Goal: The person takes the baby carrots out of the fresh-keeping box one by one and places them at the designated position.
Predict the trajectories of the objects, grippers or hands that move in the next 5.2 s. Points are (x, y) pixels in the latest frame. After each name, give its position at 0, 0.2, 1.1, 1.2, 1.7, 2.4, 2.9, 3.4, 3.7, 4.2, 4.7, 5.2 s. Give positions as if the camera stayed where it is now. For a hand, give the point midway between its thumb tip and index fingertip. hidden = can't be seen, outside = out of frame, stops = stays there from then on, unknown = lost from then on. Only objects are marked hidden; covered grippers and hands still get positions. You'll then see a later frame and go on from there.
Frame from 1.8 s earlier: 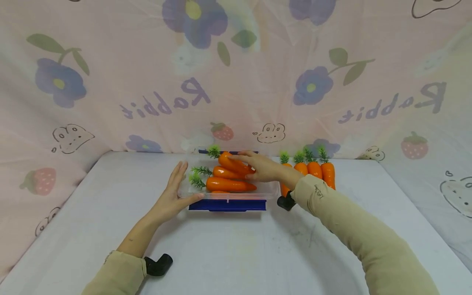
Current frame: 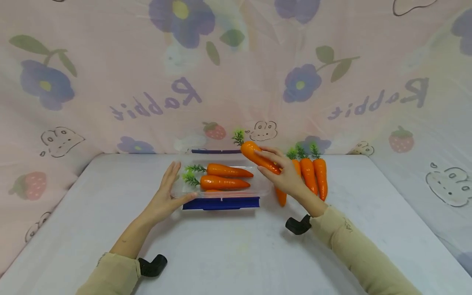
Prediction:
orange toy carrot with green leaves: (258, 157) (269, 157) (306, 159) (311, 159) (329, 163) (336, 170) (334, 175) stops
right hand: (259, 161) (270, 161) (307, 159) (312, 160) (332, 162) (340, 168) (337, 170) (337, 166) (333, 159) (314, 150) (298, 149) (278, 149)

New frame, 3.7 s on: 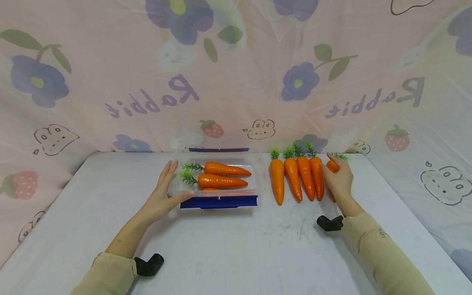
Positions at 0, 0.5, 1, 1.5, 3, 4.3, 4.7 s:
right hand: (330, 158) (312, 149) (295, 147) (276, 148) (224, 177) (212, 185) (214, 184)

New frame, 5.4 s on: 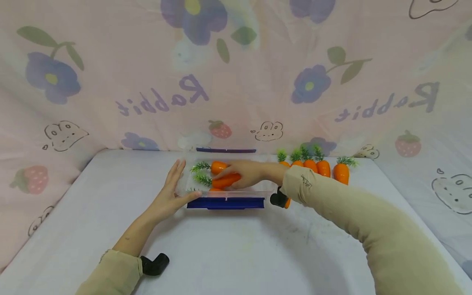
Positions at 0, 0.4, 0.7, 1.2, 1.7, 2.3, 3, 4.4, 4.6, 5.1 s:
orange toy carrot with green leaves: (229, 179) (235, 174) (239, 172) (249, 167) (264, 163) (293, 161) (318, 161) (355, 169) (359, 171) (357, 180)
right hand: (223, 185) (231, 177) (237, 175) (247, 170) (264, 164) (292, 159) (319, 160) (358, 166) (364, 168) (362, 175)

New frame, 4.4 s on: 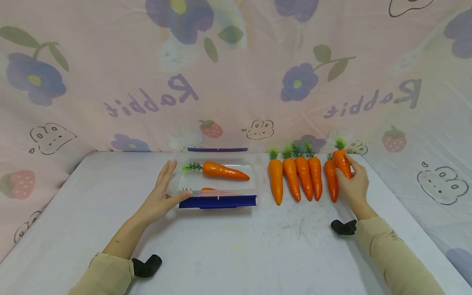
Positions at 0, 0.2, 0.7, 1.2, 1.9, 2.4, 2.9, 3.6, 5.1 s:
orange toy carrot with green leaves: (343, 165) (347, 167) (346, 176) (340, 177) stops
right hand: (347, 162) (352, 163) (351, 171) (344, 169) (336, 158) (323, 154) (303, 153) (278, 155) (228, 163)

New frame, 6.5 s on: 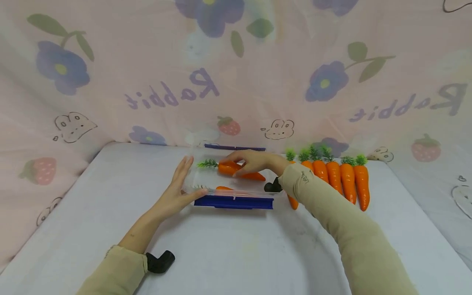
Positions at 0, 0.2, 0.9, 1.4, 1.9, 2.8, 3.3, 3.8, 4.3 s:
orange toy carrot with green leaves: (239, 170) (239, 171) (239, 163) (241, 152) (249, 152) (274, 156) (291, 157) (303, 162) (315, 165)
right hand: (228, 170) (227, 171) (230, 164) (235, 156) (244, 156) (270, 158) (288, 158) (299, 161) (312, 165)

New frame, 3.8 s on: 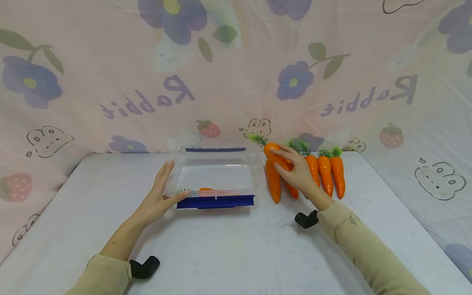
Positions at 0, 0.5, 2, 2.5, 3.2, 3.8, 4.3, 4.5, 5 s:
orange toy carrot with green leaves: (279, 157) (291, 160) (329, 162) (339, 162) (349, 165) (352, 174) stops
right hand: (275, 157) (288, 160) (327, 160) (339, 160) (352, 160) (356, 164) (352, 165) (353, 163) (344, 153)

